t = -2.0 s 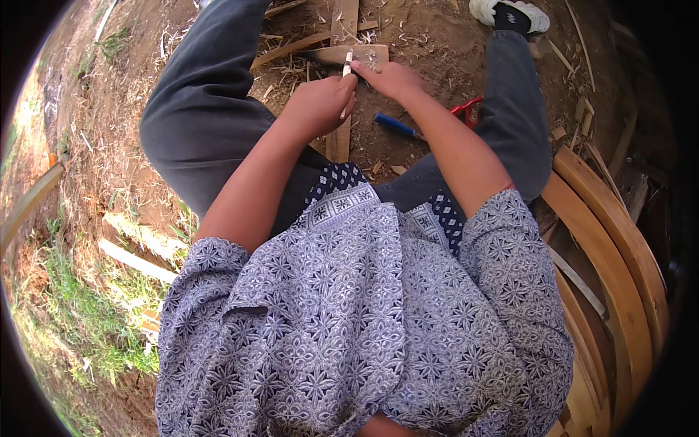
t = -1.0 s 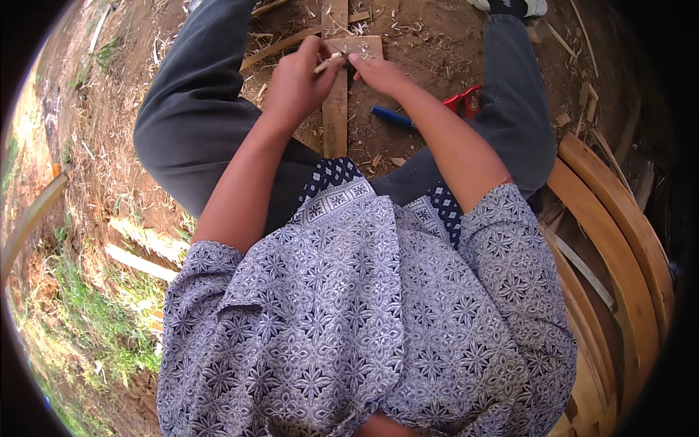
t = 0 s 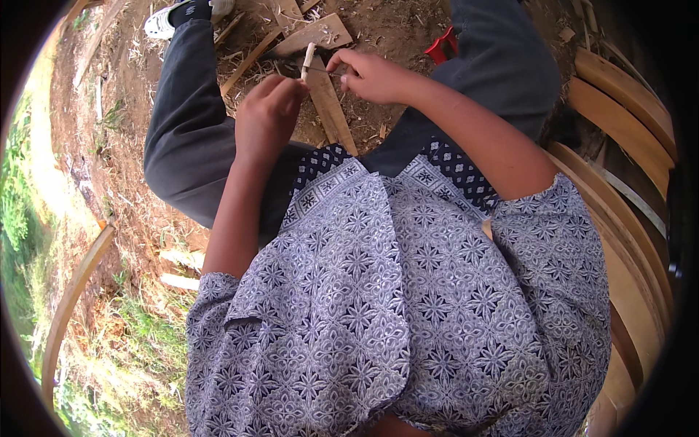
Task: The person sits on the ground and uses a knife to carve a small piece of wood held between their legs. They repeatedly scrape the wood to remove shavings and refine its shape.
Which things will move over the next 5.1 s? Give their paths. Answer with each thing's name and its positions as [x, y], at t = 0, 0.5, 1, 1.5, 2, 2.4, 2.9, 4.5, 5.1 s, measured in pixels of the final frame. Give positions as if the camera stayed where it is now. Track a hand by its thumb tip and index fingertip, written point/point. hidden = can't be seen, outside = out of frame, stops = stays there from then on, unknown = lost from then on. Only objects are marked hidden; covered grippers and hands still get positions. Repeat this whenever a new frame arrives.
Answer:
small pale wooden stick: [307, 63] [313, 69] [313, 68] [305, 66] [286, 58] [290, 60] [297, 62] [322, 72] [332, 70]
carving knife: [331, 72] [322, 78] [328, 78] [317, 73] [330, 78] [320, 66] [316, 66] [337, 77] [351, 81]
left hand: [299, 92]/[300, 90] [325, 106]/[316, 111] [326, 104]/[322, 107] [309, 95]/[301, 99] [271, 69]/[263, 72] [276, 72]/[272, 71] [285, 77]/[282, 74] [329, 108]/[337, 99] [345, 119]/[352, 107]
right hand: [336, 77]/[328, 68] [332, 80]/[347, 75] [337, 79]/[358, 74] [325, 77]/[343, 71] [335, 91]/[333, 75] [323, 78]/[319, 58] [322, 76]/[323, 66] [348, 81]/[350, 75] [360, 83]/[369, 76]

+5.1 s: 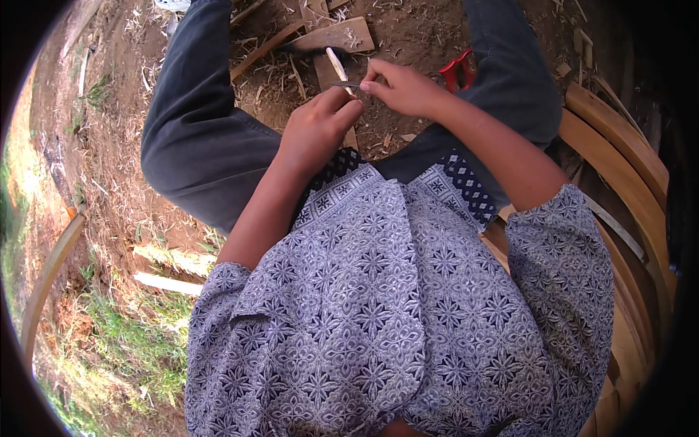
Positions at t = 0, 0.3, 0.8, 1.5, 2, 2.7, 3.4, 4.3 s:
small pale wooden stick: [340, 71] [338, 73] [334, 68] [334, 76] [312, 63] [326, 73] [328, 67] [333, 71]
carving knife: [352, 84] [343, 84] [338, 76] [332, 90] [331, 63] [319, 83] [321, 75] [326, 82]
left hand: [346, 121]/[355, 110] [339, 120]/[350, 109] [340, 116]/[341, 112] [339, 124]/[339, 121] [297, 88]/[293, 87] [324, 114]/[325, 113] [324, 109]/[324, 106] [336, 112]/[340, 109]
right hand: [362, 87]/[369, 82] [353, 87]/[361, 83] [344, 79]/[362, 78] [342, 93]/[357, 88] [334, 69]/[341, 74] [327, 87]/[344, 86] [328, 78]/[346, 83] [335, 86]/[356, 91]

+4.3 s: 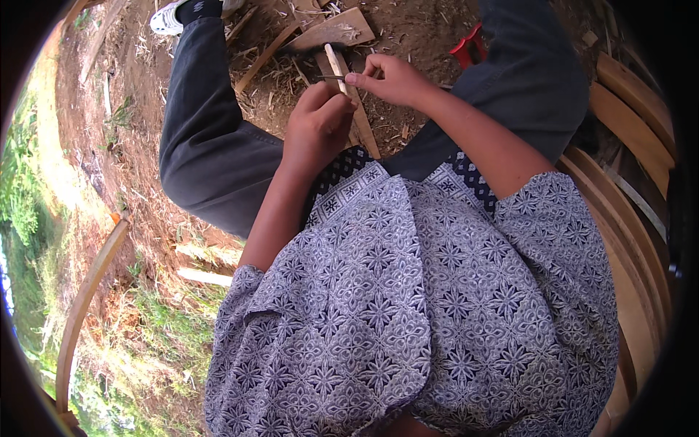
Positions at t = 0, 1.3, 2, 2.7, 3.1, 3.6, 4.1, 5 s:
small pale wooden stick: [336, 70] [303, 60] [297, 53] [299, 52] [296, 56] stops
carving knife: [337, 78] [333, 70] [308, 63] [313, 64] [313, 61] [305, 54] [320, 51] [301, 51]
left hand: [347, 110]/[349, 107] [289, 76]/[286, 73] [279, 63]/[272, 64] [281, 64]/[274, 65] [278, 65]/[269, 67] [282, 69]/[273, 72] [287, 65]/[278, 67] [282, 65]/[272, 71]
right hand: [346, 82]/[370, 82] [324, 86]/[326, 66] [314, 71]/[311, 55] [317, 75]/[313, 55] [323, 69]/[321, 53] [328, 74]/[315, 57] [330, 64]/[318, 50] [329, 70]/[320, 51]

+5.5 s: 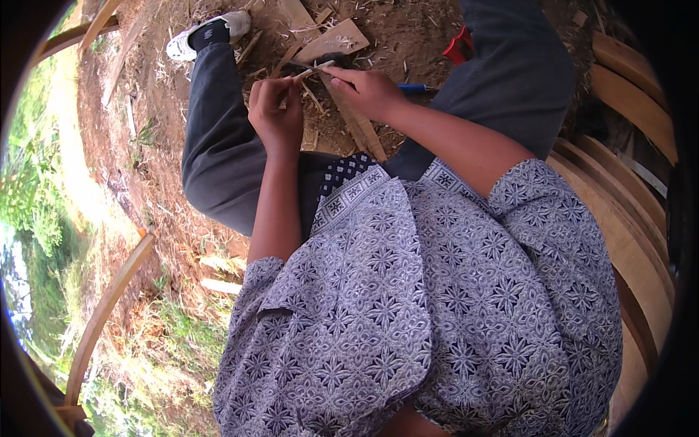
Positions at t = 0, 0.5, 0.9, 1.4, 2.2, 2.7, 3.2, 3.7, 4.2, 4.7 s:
small pale wooden stick: [309, 72] [306, 73] [310, 73] [306, 72] [312, 74] [311, 74] [316, 73] [317, 74] [314, 69] [297, 54]
carving knife: [317, 69] [311, 64] [316, 70] [312, 63] [316, 68] [329, 70] [343, 64] [334, 70] [320, 63] [322, 46]
left hand: [296, 80]/[287, 86] [296, 81]/[287, 87] [297, 83]/[291, 85] [295, 81]/[287, 86] [300, 83]/[292, 88] [298, 84]/[289, 87] [305, 84]/[297, 87] [305, 85]/[296, 88] [299, 86]/[291, 91] [269, 78]/[257, 77]
right hand: [332, 80]/[323, 67] [339, 78]/[331, 63] [335, 82]/[326, 70] [342, 80]/[333, 64] [346, 83]/[335, 67] [340, 81]/[332, 68] [351, 73]/[345, 63] [344, 82]/[336, 69] [345, 77]/[334, 62] [339, 55]/[332, 71]

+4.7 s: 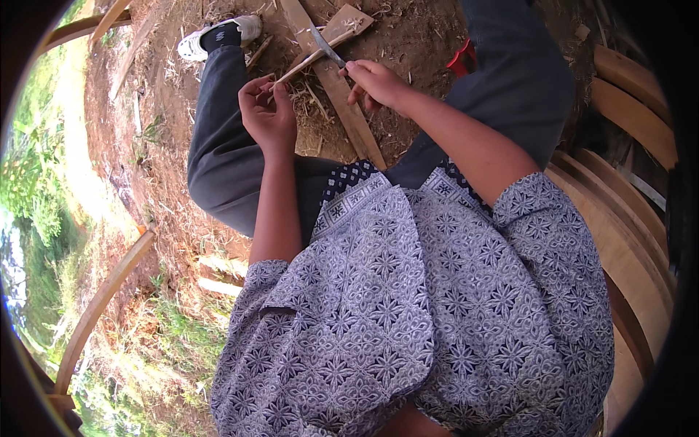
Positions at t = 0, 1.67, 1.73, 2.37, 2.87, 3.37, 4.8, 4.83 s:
small pale wooden stick: [309, 60] [356, 44] [360, 44] [369, 50] [362, 41] [368, 44] stops
carving knife: [333, 54] [382, 29] [383, 29] [378, 42] [382, 43] [383, 41] [389, 38] [390, 31]
left hand: [281, 83]/[269, 80] [371, 79]/[367, 68] [381, 84]/[379, 70] [406, 86]/[393, 89] [400, 66]/[390, 77] [408, 73]/[397, 81] stops
right hand: [350, 63]/[342, 79] [403, 38]/[388, 24] [403, 39]/[387, 26] [388, 41]/[388, 35] [393, 44]/[402, 38] [393, 42]/[401, 36] [397, 34]/[409, 30] [400, 31]/[411, 27]

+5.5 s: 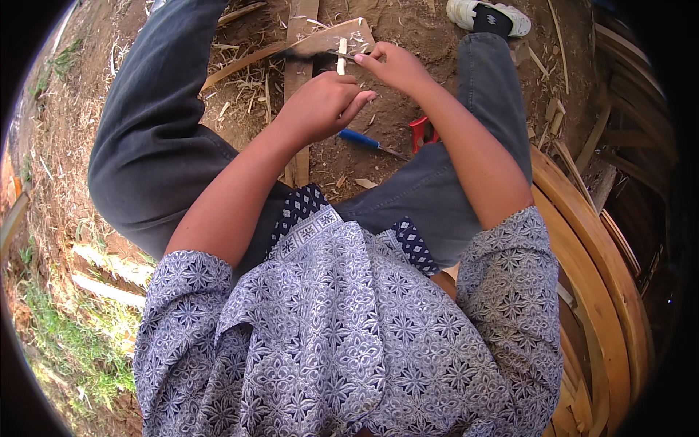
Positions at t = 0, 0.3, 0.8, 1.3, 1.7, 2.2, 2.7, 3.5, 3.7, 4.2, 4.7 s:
carving knife: [348, 57] [343, 52] [339, 47] [342, 47] [344, 41] [348, 57] [355, 48] [342, 41] [349, 41] [348, 54] [352, 42]
right hand: [354, 61]/[373, 64] [349, 56]/[368, 57] [344, 50]/[360, 51] [348, 55]/[356, 53] [347, 49]/[356, 49] [359, 64]/[373, 67] [360, 53]/[374, 56] [350, 45]/[361, 43] [350, 45]/[365, 50] [353, 59]/[366, 60] [357, 47]/[368, 50]

